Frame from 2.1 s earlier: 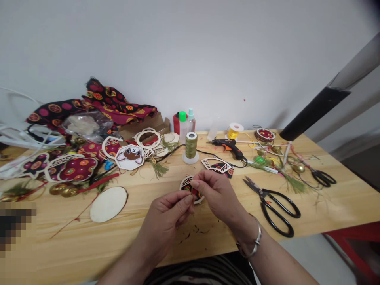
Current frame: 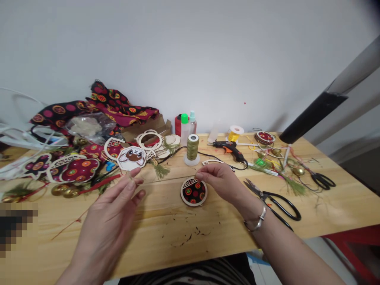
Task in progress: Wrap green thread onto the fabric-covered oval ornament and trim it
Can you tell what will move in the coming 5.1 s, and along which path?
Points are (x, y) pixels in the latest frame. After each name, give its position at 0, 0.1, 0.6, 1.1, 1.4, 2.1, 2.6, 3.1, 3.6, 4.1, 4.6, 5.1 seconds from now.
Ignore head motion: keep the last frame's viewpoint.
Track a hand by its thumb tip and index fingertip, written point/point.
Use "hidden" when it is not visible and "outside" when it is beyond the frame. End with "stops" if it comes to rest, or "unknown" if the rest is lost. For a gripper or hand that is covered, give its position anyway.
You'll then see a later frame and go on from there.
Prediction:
green thread strands: (167, 180) (168, 182) (156, 181) (184, 187) (182, 191) (184, 193) (181, 193) (179, 190) (178, 191) (178, 191) (181, 196) (181, 195)
large black scissors: (273, 203) (273, 203) (273, 203) (273, 203) (273, 203) (273, 203) (273, 203) (265, 199) (266, 199) (219, 227) (205, 221) (204, 216)
left hand: (138, 181)/(138, 175) (142, 187)/(141, 182) (125, 181)/(128, 181) (186, 188)/(193, 177) (186, 195)/(194, 181) (185, 195)/(189, 193) (183, 191)/(183, 192) (179, 188)/(181, 189) (178, 189)/(180, 189) (179, 190)/(180, 190) (184, 195)/(185, 195) (184, 194)/(186, 194)
right hand: (195, 176)/(195, 181) (195, 175)/(195, 181) (193, 180)/(193, 187) (188, 188)/(189, 201) (188, 191)/(188, 201) (191, 185)/(193, 192) (223, 178)/(219, 172) (271, 200)/(269, 197) (270, 205)/(270, 198) (219, 254)/(215, 237) (191, 235)/(204, 233) (191, 228)/(211, 230)

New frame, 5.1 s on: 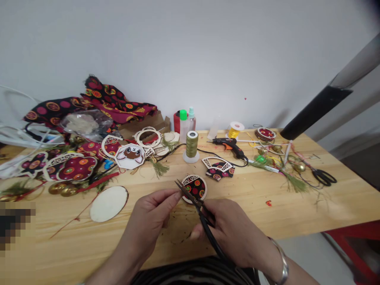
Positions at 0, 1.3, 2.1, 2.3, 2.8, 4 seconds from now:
green thread strands: (180, 193) (172, 196) (175, 197) (175, 196) (172, 194) (172, 188)
large black scissors: (203, 215) (275, 195) (279, 198) stops
left hand: (183, 192)/(185, 191) (173, 189)/(174, 188) (177, 192)/(179, 190) (177, 191)/(179, 190) (172, 190)/(175, 189) (164, 190)/(169, 187)
right hand: (190, 226)/(211, 227) (276, 194)/(286, 204) (221, 208)/(221, 217) (222, 207)/(220, 215) (230, 186)/(231, 193) (177, 184)/(166, 163)

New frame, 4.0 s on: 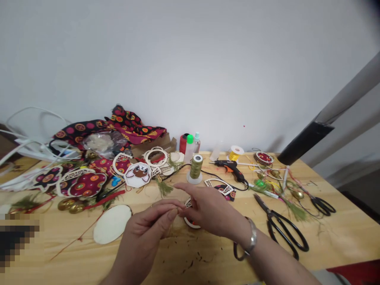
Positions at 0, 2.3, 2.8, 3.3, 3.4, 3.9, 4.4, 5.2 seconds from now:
green thread strands: (180, 210) (165, 229) (187, 212) (186, 219) (185, 219) (184, 213) (182, 206) (182, 209)
left hand: (174, 212)/(179, 209) (160, 223)/(166, 221) (186, 217)/(190, 215) (186, 220)/(191, 222) (186, 220)/(191, 223) (183, 214)/(188, 213) (182, 205)/(185, 203) (184, 206)/(188, 203)

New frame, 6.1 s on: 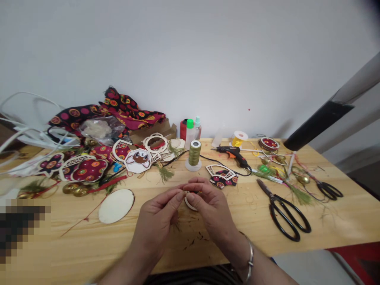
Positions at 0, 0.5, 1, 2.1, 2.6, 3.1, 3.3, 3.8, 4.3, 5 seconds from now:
green thread strands: (185, 194) (186, 196) (188, 195) (193, 196) (186, 192) (178, 195) (177, 193) (173, 192) (175, 191) (191, 203)
left hand: (186, 193)/(187, 188) (190, 196)/(192, 192) (189, 196)/(195, 191) (194, 202)/(197, 201) (182, 193)/(183, 191) (174, 189)/(174, 183) (167, 183)/(169, 182) (153, 177)/(153, 176) (151, 177)/(150, 176) (185, 198)/(196, 185)
right hand: (187, 195)/(184, 189) (187, 194)/(188, 197) (191, 188)/(192, 195) (193, 184)/(194, 191) (191, 183)/(182, 174) (178, 197)/(175, 208) (187, 197)/(190, 209) (198, 200)/(196, 205) (204, 193)/(204, 200) (198, 202)/(197, 212)

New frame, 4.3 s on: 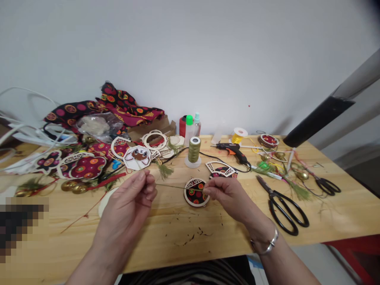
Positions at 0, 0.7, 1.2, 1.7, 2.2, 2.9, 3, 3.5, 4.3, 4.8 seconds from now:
green thread strands: (175, 187) (190, 199) (186, 201) (190, 200) (188, 199) (183, 196) (183, 195) (181, 193) (182, 191) (184, 195)
large black scissors: (281, 203) (281, 203) (281, 203) (281, 203) (281, 203) (275, 201) (275, 201) (283, 191) (212, 221) (207, 216)
left hand: (150, 174)/(149, 173) (184, 194)/(195, 181) (191, 210)/(202, 188) (190, 204)/(202, 194) (189, 200)/(193, 209) (186, 193)/(187, 194) (185, 194)/(186, 193) (182, 193)/(183, 191) (183, 191)/(185, 189) (187, 194)/(190, 192)
right hand: (204, 190)/(203, 196) (197, 198)/(197, 207) (197, 199)/(197, 210) (198, 197)/(196, 207) (211, 183)/(208, 184) (278, 203)/(281, 203) (278, 204)/(280, 203) (280, 197)/(285, 191) (206, 241)/(214, 232) (193, 229)/(207, 219)

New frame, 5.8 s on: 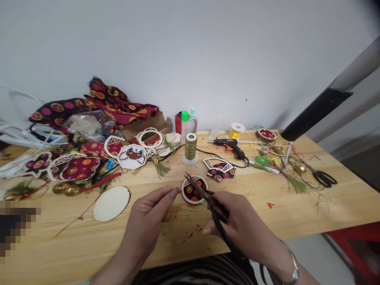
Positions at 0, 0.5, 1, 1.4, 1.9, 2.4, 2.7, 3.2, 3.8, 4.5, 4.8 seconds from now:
green thread strands: (178, 192) (174, 193) (172, 194) (174, 193) (179, 195) (182, 197) (178, 193) (173, 190) (172, 188) (189, 199) (189, 199)
large black scissors: (216, 209) (258, 189) (271, 195) (273, 197) stops
left hand: (178, 191)/(180, 190) (174, 190)/(175, 187) (174, 189)/(175, 187) (176, 191)/(177, 188) (181, 193)/(183, 191) (187, 193)/(190, 189) (180, 192)/(183, 187) (174, 188)/(178, 184) (172, 185)/(176, 181) (186, 199)/(191, 195) (189, 201)/(194, 197)
right hand: (201, 220)/(213, 216) (251, 188)/(262, 197) (271, 197)/(278, 207) (250, 185)/(249, 190) (204, 188)/(204, 194) (195, 197)/(193, 201) (192, 201)/(190, 204) (191, 204)/(191, 209) (193, 210)/(194, 215) (191, 194)/(188, 189) (189, 192)/(191, 193)

